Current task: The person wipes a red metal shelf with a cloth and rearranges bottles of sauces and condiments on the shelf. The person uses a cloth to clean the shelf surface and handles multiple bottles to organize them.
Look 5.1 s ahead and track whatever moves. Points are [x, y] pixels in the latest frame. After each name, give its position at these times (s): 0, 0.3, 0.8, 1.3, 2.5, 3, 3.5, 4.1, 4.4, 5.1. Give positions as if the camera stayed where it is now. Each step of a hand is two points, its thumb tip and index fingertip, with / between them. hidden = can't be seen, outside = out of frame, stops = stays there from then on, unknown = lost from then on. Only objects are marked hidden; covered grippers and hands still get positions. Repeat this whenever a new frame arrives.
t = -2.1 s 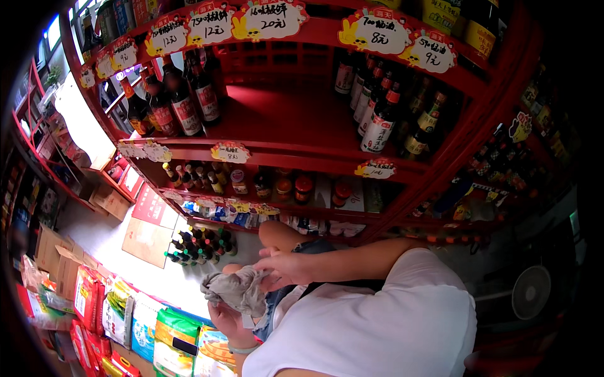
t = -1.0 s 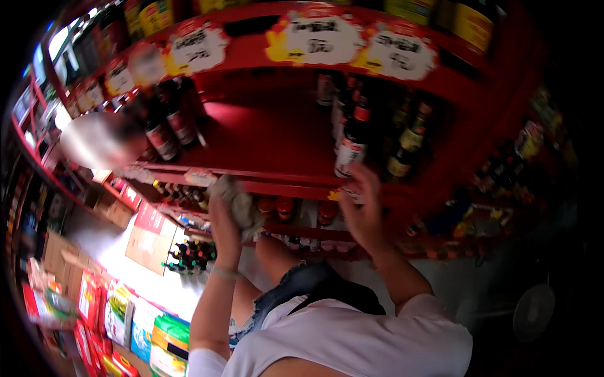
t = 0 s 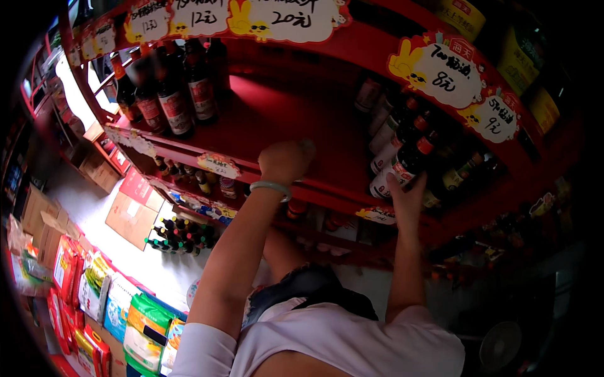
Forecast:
grey cleaning cloth: [304, 151] [306, 152] [306, 151] [304, 151] [303, 150] [306, 165] [300, 170] stops
white-label soy sauce bottle: [369, 92] [369, 92] [369, 92] [369, 92] [338, 99] [328, 133] [312, 128] [309, 125] stops
gold-label sauce bottle: [451, 181] [451, 181] [451, 181] [451, 181] [451, 181] [451, 181] [451, 181] [440, 178] [426, 165] [420, 157]
left hand: [308, 153]/[299, 155] [308, 154]/[294, 158] [309, 150]/[292, 152] [308, 150]/[292, 154] [312, 150]/[291, 145] [324, 172]/[314, 137] [317, 155]/[312, 137] stops
right hand: [392, 174]/[411, 161] [390, 177]/[425, 166] [392, 174]/[432, 169] [347, 141]/[379, 120] [344, 56]/[351, 44] [332, 87]/[341, 80] [381, 133]/[396, 108] [424, 191]/[442, 184] [409, 181]/[429, 172] [404, 179]/[421, 171]

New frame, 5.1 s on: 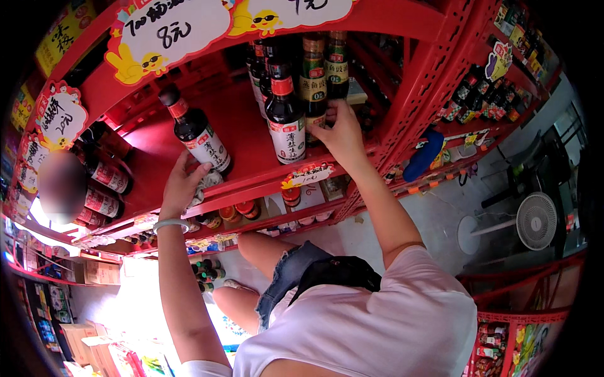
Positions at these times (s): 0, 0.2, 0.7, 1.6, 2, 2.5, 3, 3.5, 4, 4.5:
white-label soy sauce bottle: [285, 120] [285, 120] [285, 120] [285, 120] [285, 120] [285, 120] [285, 120] [269, 127] [232, 124] [203, 115]
gold-label sauce bottle: [313, 92] [314, 91] [314, 92] [314, 92] [314, 94] [316, 103] [304, 115] stops
gold-label sauce bottle: [337, 74] [337, 74] [337, 79] [341, 114] [337, 120] stops
left hand: [208, 164]/[200, 149] [208, 164]/[200, 149] [209, 165]/[200, 147] [208, 165]/[201, 148] [209, 164]/[201, 149] [209, 164]/[202, 149] [210, 163]/[202, 148] [218, 166]/[203, 146] stops
right hand: [312, 125]/[328, 105] [313, 122]/[329, 104] [329, 74]/[339, 63] [333, 55]/[348, 32] [298, 53]/[312, 37] [303, 57]/[314, 40] [299, 57]/[308, 32] [270, 80]/[274, 51] [219, 76]/[227, 56] [203, 70]/[213, 48]

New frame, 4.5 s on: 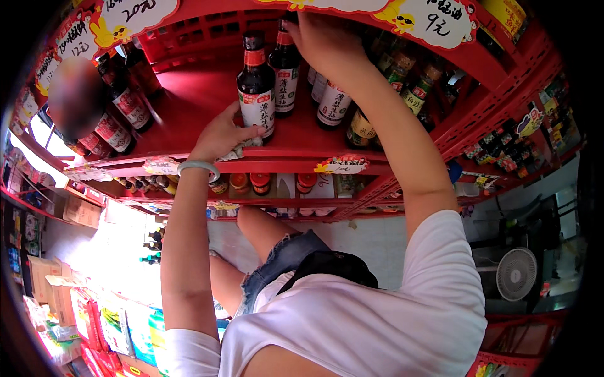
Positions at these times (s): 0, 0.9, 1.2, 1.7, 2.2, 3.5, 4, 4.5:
white-label soy sauce bottle: [256, 94] [269, 95] [272, 98] [280, 97] [278, 98] [286, 97] stops
white-label soy sauce bottle: [285, 71] [289, 60] [289, 60] [270, 62] [266, 66] stops
white-label soy sauce bottle: [333, 101] [323, 104] [318, 104] [323, 101] stops
white-label soy sauce bottle: [319, 83] [319, 83] [319, 83] [319, 83] [319, 83] [317, 56] [312, 55] [318, 61]
left hand: [263, 131]/[252, 105] [271, 132]/[262, 101] [281, 138]/[263, 100] [280, 135]/[264, 113] [280, 137]/[251, 89] [283, 138]/[262, 98] stops
right hand: [289, 30]/[304, 15] [326, 47]/[339, 40] [324, 40]/[334, 39] [267, 40]/[272, 34] [270, 20]/[276, 15] outside outside [311, 21]/[316, 1]

